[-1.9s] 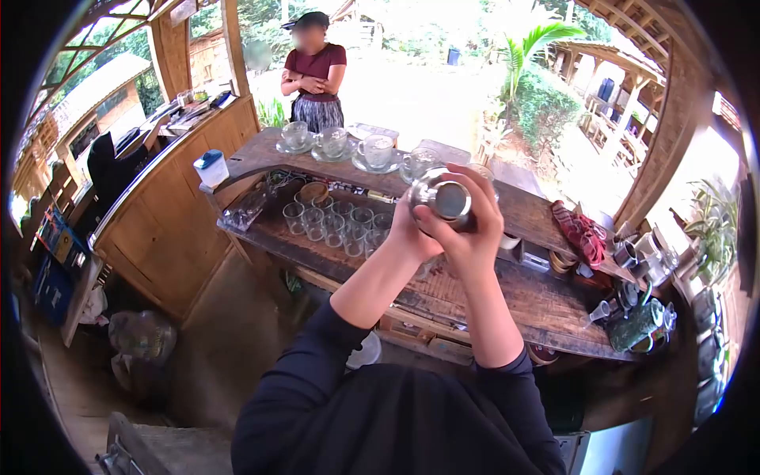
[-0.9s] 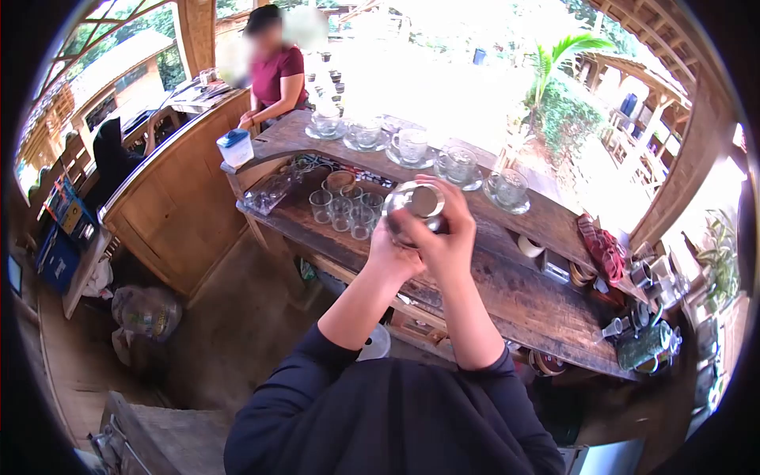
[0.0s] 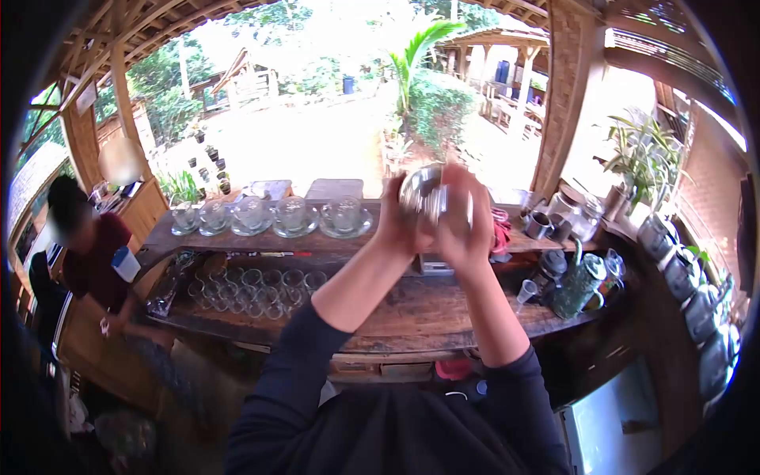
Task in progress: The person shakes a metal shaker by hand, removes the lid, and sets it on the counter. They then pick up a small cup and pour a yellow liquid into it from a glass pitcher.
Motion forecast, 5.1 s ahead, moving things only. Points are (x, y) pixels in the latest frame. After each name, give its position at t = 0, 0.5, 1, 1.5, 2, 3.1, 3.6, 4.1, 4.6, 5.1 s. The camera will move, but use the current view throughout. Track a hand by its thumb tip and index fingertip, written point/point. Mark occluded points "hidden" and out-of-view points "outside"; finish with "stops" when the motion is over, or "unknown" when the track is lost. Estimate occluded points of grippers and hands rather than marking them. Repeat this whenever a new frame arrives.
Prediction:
stainless steel cocktail shaker: (431, 198) (549, 192) (584, 174) (595, 178) (591, 162) (390, 208) (290, 248) (235, 292) (186, 312) (155, 323)
left hand: (397, 182)/(431, 181) (514, 162)/(544, 168) (560, 153)/(572, 149) (555, 138)/(584, 143) (552, 129)/(576, 135) (355, 196)/(389, 185) (260, 239)/(287, 222) (226, 282)/(238, 268) (173, 306)/(190, 289) (150, 312)/(165, 293)
right hand: (436, 224)/(449, 190) (557, 214)/(577, 188) (586, 193)/(606, 173) (601, 196)/(621, 165) (596, 189)/(621, 164) (373, 241)/(390, 198) (273, 273)/(276, 236) (223, 329)/(216, 290) (174, 344)/(168, 306) (150, 360)/(134, 325)

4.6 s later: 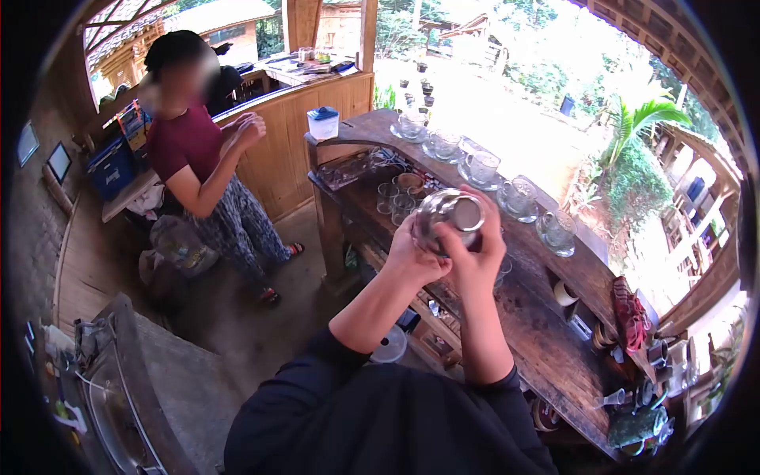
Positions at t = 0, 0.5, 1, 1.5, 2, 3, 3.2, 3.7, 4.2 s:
stainless steel cocktail shaker: (449, 220) (414, 207) (449, 218) (511, 237) (547, 219) (681, 276) (711, 323) hidden hidden
left hand: (415, 200)/(450, 200) (391, 188)/(426, 185) (427, 209)/(450, 194) (484, 199)/(543, 210) (527, 196)/(559, 201) (669, 281)/(682, 276) (715, 262)/(728, 295) unknown
right hand: (436, 244)/(459, 207) (399, 241)/(421, 197) (441, 261)/(468, 211) (505, 272)/(523, 244) (545, 248)/(562, 215) (682, 304)/(708, 291) unknown

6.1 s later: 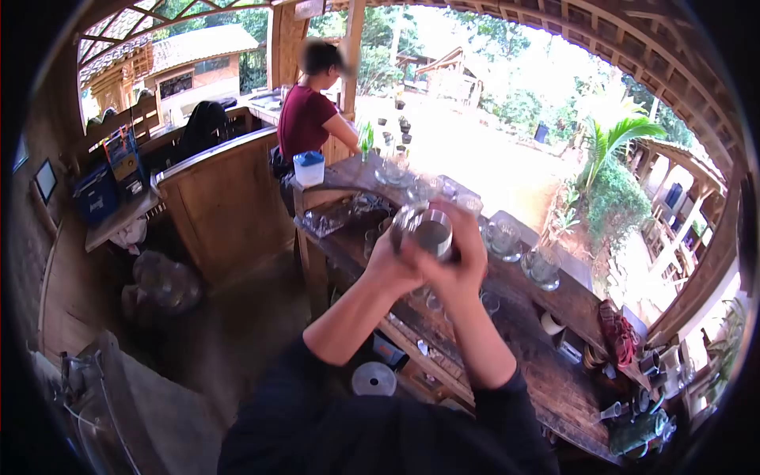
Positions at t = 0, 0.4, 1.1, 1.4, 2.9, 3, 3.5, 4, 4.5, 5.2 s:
stainless steel cocktail shaker: (423, 232) (362, 250) (376, 288) (396, 252) (710, 315) (711, 334) (660, 333) (594, 325) (481, 310) (368, 270)
left hand: (401, 211)/(426, 207) (357, 226)/(397, 225) (350, 219)/(414, 222) (409, 244)/(413, 229) (698, 287)/(704, 296) (717, 291)/(726, 305) (662, 278)/(682, 293) (590, 261)/(611, 260) (462, 228)/(508, 231) (327, 202)/(393, 198)
right hand: (456, 215)/(456, 196) (401, 225)/(412, 204) (384, 267)/(415, 239) (413, 242)/(442, 211) (713, 320)/(725, 305) (715, 322)/(729, 306) (683, 311)/(699, 289) unknown

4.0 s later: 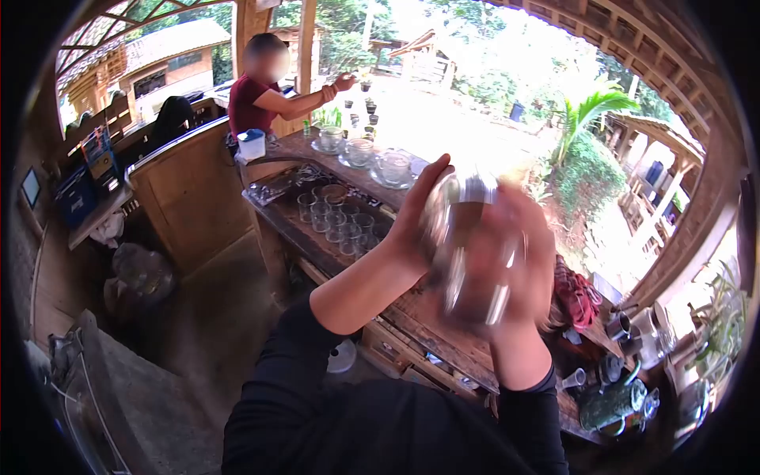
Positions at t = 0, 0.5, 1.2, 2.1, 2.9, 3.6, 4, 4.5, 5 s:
stainless steel cocktail shaker: (469, 243) (323, 223) (237, 195) (211, 188) (438, 195) (624, 316) (666, 324) (678, 322) (592, 267)
left hand: (437, 164)/(482, 169) (298, 148)/(346, 147) (211, 147)/(259, 138) (171, 165)/(228, 121) (406, 155)/(442, 160) (647, 232)/(675, 237) (690, 231)/(708, 233) (697, 230)/(716, 233) (590, 157)/(629, 172)

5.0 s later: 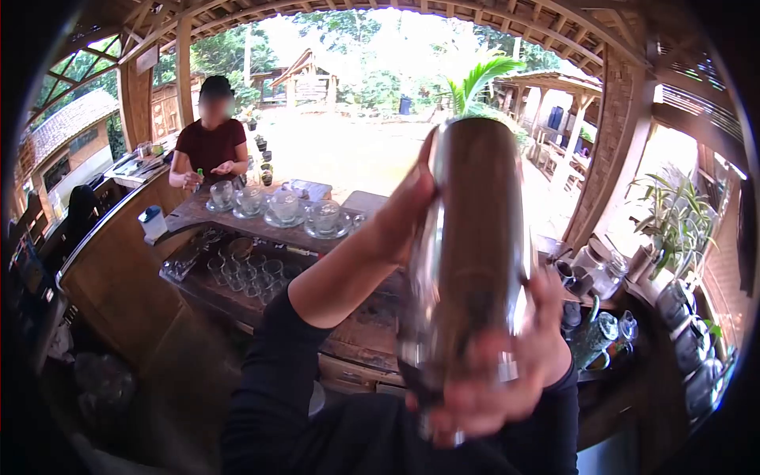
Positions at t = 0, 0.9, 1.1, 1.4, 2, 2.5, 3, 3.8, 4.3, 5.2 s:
stainless steel cocktail shaker: (467, 267) (163, 286) (187, 268) (131, 299) (142, 293) (154, 297) (167, 271) (282, 266) (474, 245) (625, 266)
left hand: (431, 154)/(489, 149) (138, 257)/(178, 219) (184, 235)/(210, 234) (107, 294)/(139, 237) (124, 258)/(159, 246) (149, 265)/(173, 258) (166, 247)/(188, 242) (216, 229)/(270, 164) (406, 163)/(473, 141) (613, 185)/(640, 200)
right hand: (475, 237)/(514, 180) (166, 292)/(161, 252) (172, 267)/(169, 236) (134, 308)/(121, 277) (133, 309)/(120, 285) (141, 315)/(126, 297) (155, 301)/(139, 287) (272, 318)/(253, 311) (434, 297)/(426, 292) (616, 292)/(641, 280)

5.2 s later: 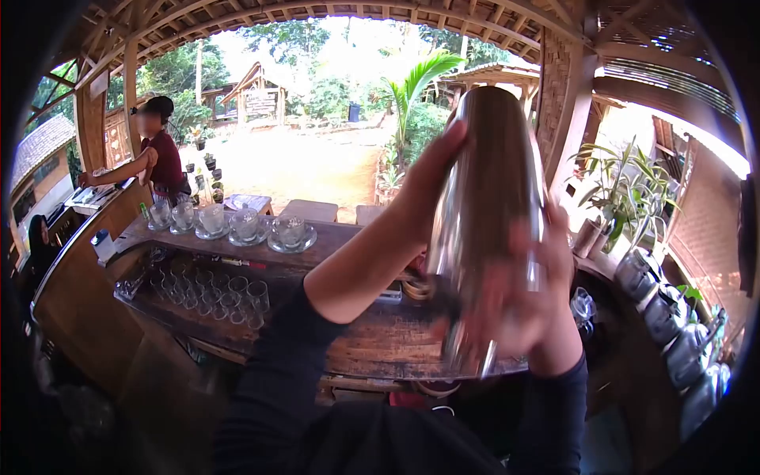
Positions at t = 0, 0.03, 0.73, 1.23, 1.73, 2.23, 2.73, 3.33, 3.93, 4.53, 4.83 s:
stainless steel cocktail shaker: (487, 220) (482, 215) (478, 211) (330, 214) (189, 222) (117, 267) (71, 293) (60, 313) (80, 286) (80, 288) (92, 277)
left hand: (462, 128)/(511, 139) (464, 130)/(512, 144) (434, 101)/(494, 109) (324, 74)/(399, 73) (176, 87)/(231, 61) (141, 189)/(177, 163) (56, 271)/(96, 239) (46, 296)/(69, 265) (80, 286)/(90, 272) (78, 264)/(90, 248) (91, 255)/(104, 239)
right hand: (471, 254)/(484, 229) (472, 249)/(486, 222) (454, 262)/(481, 205) (302, 321)/(261, 283) (205, 222)/(174, 153) (102, 341)/(71, 335) (72, 353)/(67, 365) (65, 352)/(50, 341) (66, 309)/(62, 277) (70, 317)/(58, 287) (89, 297)/(82, 265)

